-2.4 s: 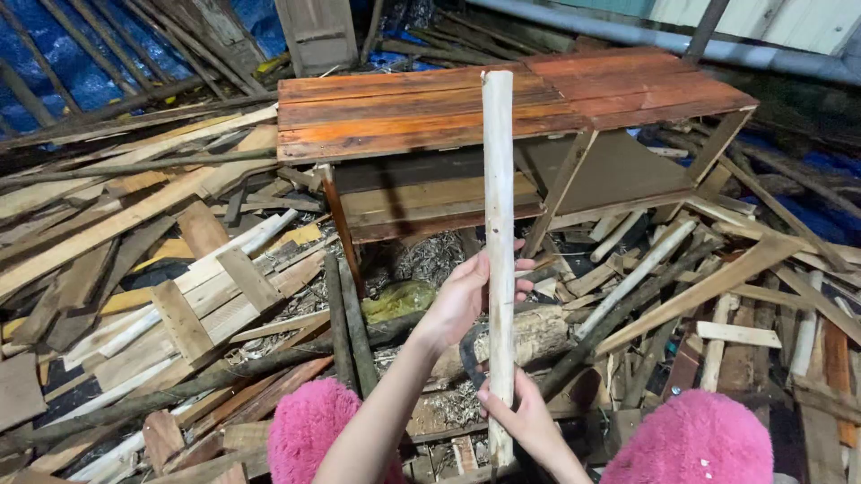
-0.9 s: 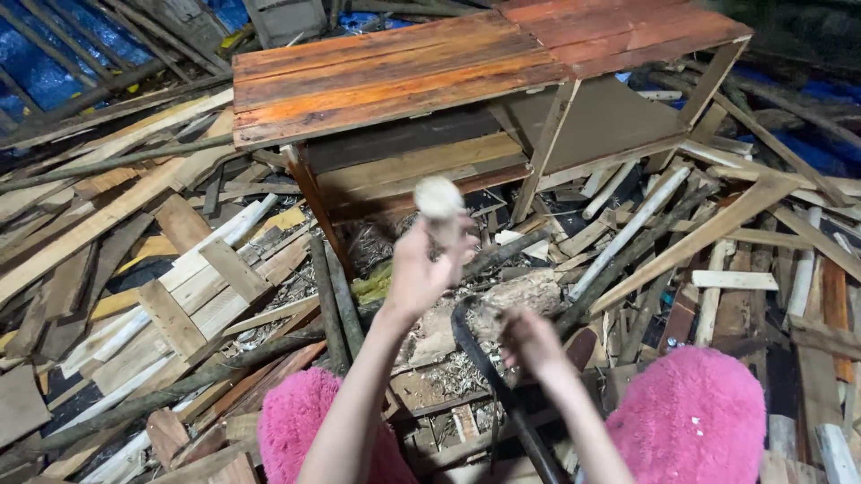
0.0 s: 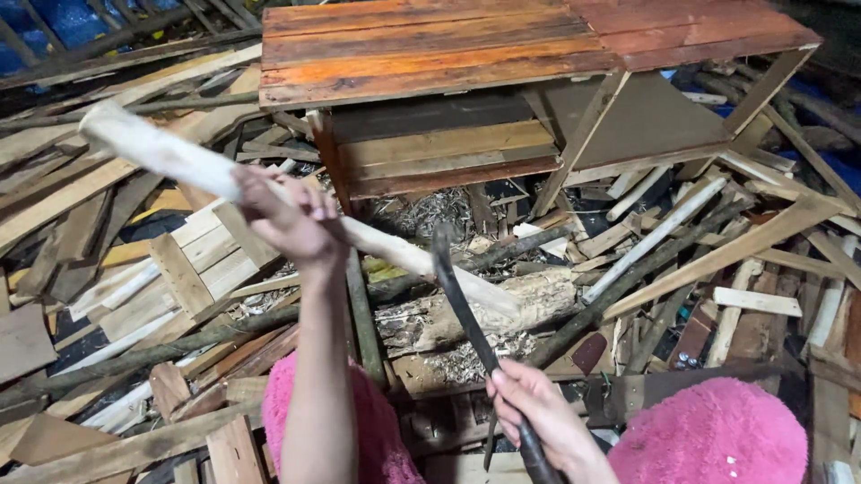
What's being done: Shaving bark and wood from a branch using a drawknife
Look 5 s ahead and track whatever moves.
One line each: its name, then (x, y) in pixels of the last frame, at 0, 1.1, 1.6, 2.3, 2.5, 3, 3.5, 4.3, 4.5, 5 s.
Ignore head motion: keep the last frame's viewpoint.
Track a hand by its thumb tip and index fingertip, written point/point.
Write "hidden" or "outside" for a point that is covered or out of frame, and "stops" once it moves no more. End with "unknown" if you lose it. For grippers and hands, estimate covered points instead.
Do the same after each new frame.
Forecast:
pale peeled branch: (299, 212) (409, 214) (389, 207) (414, 221) (404, 223) (415, 228) (412, 232) (412, 219) stops
long dark hooked knife: (491, 366) (475, 361) (474, 352) (479, 373) (481, 368) (483, 352) (474, 354) stops
left hand: (242, 185)/(275, 166) (418, 186)/(409, 195) (392, 179)/(385, 186) (428, 191)/(420, 198) (411, 193)/(399, 186) (432, 209)/(430, 227) (433, 227)/(421, 212) (426, 209)/(424, 219) (415, 207)/(415, 210) (422, 205)/(423, 224)
right hand: (493, 379)/(491, 396) (462, 330)/(461, 337) (468, 324)/(456, 359) (467, 346)/(472, 338) (474, 353)/(479, 344) (459, 330)/(463, 326) (463, 340)/(465, 340) (467, 335)/(464, 340) (469, 355)/(468, 354) (468, 351)/(462, 348)

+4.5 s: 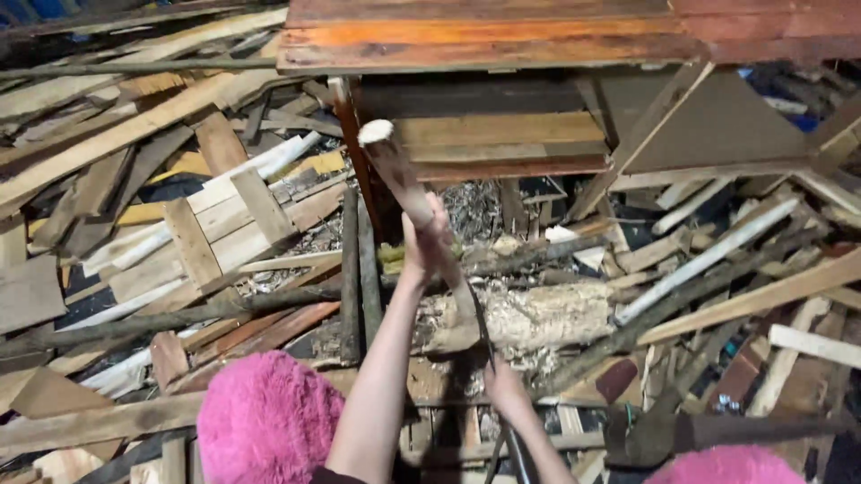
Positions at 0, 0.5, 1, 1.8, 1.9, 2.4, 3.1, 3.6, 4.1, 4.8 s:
pale peeled branch: (428, 226) (431, 225) (443, 213) (442, 219) (440, 219) (443, 215) (434, 218) (450, 218) (432, 222) (427, 211)
left hand: (441, 215)/(441, 218) (449, 213)/(449, 233) (457, 198)/(460, 216) (463, 210)/(456, 205) (461, 208)/(457, 223) (468, 212)/(465, 233) (450, 217)/(451, 228) (468, 223)/(466, 234) (448, 218)/(447, 247) (455, 208)/(435, 189)
right hand: (488, 374)/(488, 372) (488, 372)/(482, 367) (482, 361)/(479, 355) (479, 375)/(476, 375) (482, 361)/(476, 365) (485, 354)/(478, 357) (482, 372)/(478, 371) (486, 365)/(480, 361) (479, 365)/(475, 370) (480, 377)/(481, 378)

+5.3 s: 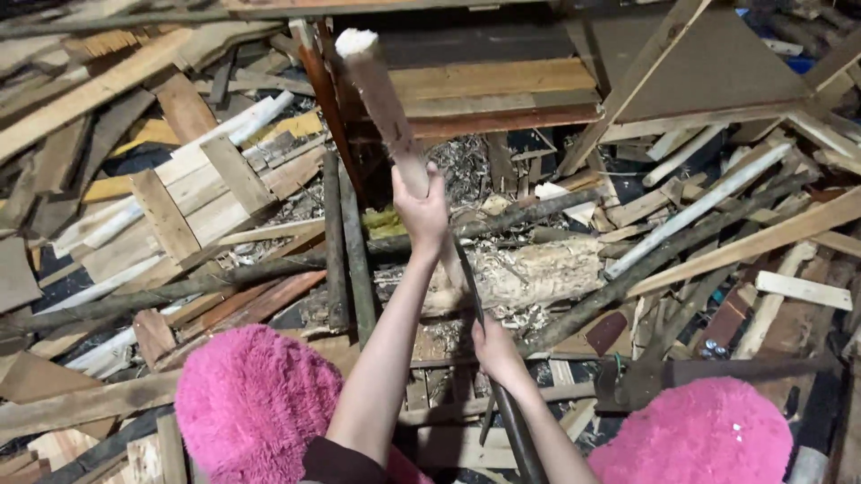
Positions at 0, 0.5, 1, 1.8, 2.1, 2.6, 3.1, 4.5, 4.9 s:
pale peeled branch: (417, 177) (403, 182) (419, 183) (418, 184) (440, 187) (448, 194) (458, 199) (446, 192) (450, 201)
left hand: (438, 166)/(424, 164) (423, 166)/(412, 156) (439, 175)/(435, 175) (449, 182)/(414, 158) (463, 186)/(453, 185) (470, 192)/(460, 205) (482, 189)/(470, 204) (466, 186)/(458, 210) (472, 194)/(457, 216)

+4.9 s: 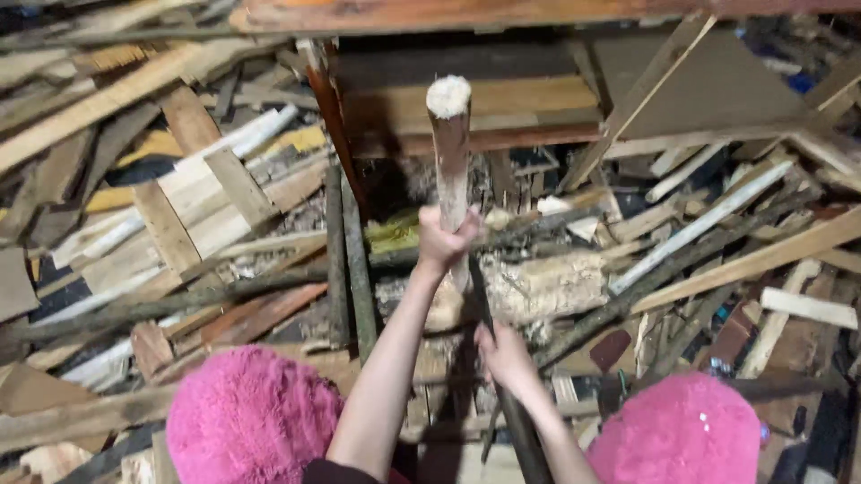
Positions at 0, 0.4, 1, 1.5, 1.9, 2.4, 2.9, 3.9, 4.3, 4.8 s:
pale peeled branch: (455, 215) (454, 211) (445, 226) (449, 232) (437, 226) (434, 222) (441, 218) (446, 235) (427, 226) (420, 210)
long dark hooked knife: (496, 350) (494, 361) (499, 361) (495, 365) (502, 360) (503, 363) (498, 354) (511, 361) (499, 357) (483, 352)
left hand: (477, 208)/(462, 230) (486, 210)/(477, 217) (469, 228)/(462, 239) (477, 224)/(473, 239) (460, 221)/(457, 238) (458, 218)/(457, 231) (459, 202)/(459, 205) (475, 232)/(467, 244) (459, 223)/(453, 222) (436, 199)/(423, 191)
right hand: (487, 334)/(478, 343) (483, 344)/(480, 358) (491, 346)/(485, 356) (488, 351)/(482, 363) (493, 347)/(487, 356) (491, 348)/(491, 362) (488, 339)/(481, 346) (500, 344)/(497, 355) (487, 342)/(484, 350) (473, 332)/(469, 341)

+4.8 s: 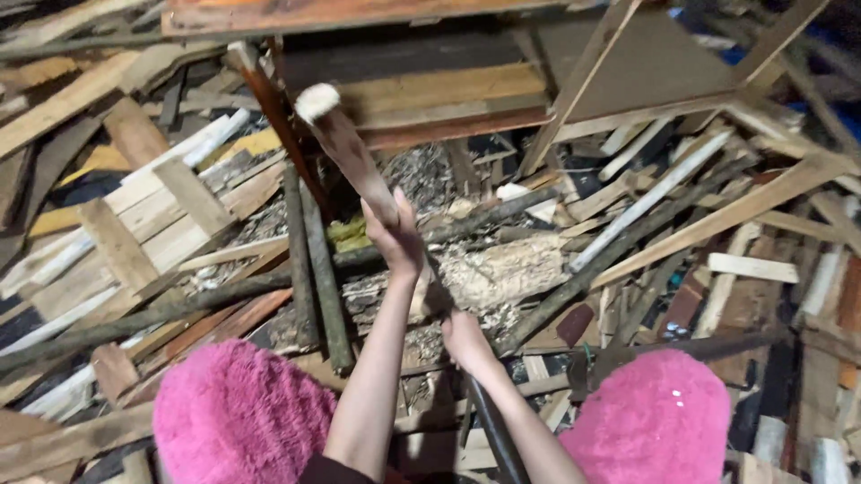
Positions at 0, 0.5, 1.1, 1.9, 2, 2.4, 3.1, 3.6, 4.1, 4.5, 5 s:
pale peeled branch: (385, 208) (370, 213) (368, 220) (365, 229) (360, 231) (362, 221) (360, 216) (404, 213) (400, 217) (387, 208) (398, 222)
long dark hooked knife: (460, 343) (466, 346) (462, 341) (469, 354) (463, 347) (460, 338) (468, 336) (473, 355) stops
left hand: (400, 196)/(387, 189) (393, 201)/(388, 205) (393, 212)/(398, 222) (390, 218)/(399, 237) (401, 218)/(399, 239) (391, 210)/(399, 225) (400, 214)/(398, 235) (439, 219)/(427, 239) (426, 212)/(424, 230) (410, 216)/(414, 208) (423, 210)/(422, 225)
right hand: (449, 325)/(446, 333) (455, 329)/(455, 338) (451, 329)/(452, 331) (460, 341)/(457, 348) (449, 334)/(443, 339) (451, 328)/(448, 324) (455, 320)/(454, 331) (462, 338)/(463, 348) (462, 333)/(452, 336) (463, 332)/(454, 338) (464, 334)/(464, 344)

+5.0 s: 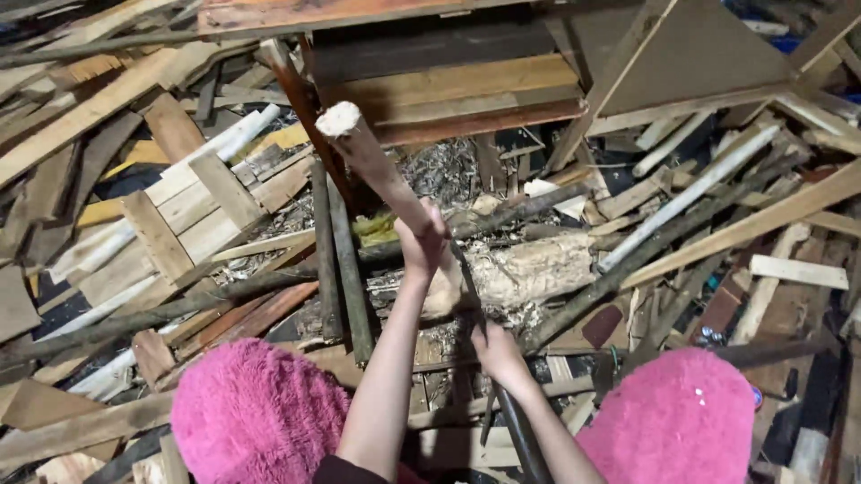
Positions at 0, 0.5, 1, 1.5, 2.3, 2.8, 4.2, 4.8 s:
pale peeled branch: (414, 218) (420, 213) (420, 212) (418, 202) (382, 271) (385, 297) (381, 312) (377, 321)
long dark hooked knife: (488, 347) (493, 349) (488, 350) (487, 342) (564, 339) (582, 371) (579, 372) (575, 365)
left hand: (440, 207)/(439, 222) (446, 209)/(444, 221) (437, 204)/(442, 218) (437, 197)/(438, 214) (423, 251)/(431, 267) (411, 300)/(427, 315) (413, 304)/(432, 328) (432, 309)/(445, 325)
right hand: (479, 332)/(479, 342) (481, 334)/(470, 336) (477, 335)/(468, 342) (475, 327)/(466, 333) (563, 323)/(541, 335) (567, 365)/(599, 278) (565, 370)/(601, 285) (558, 357)/(567, 297)

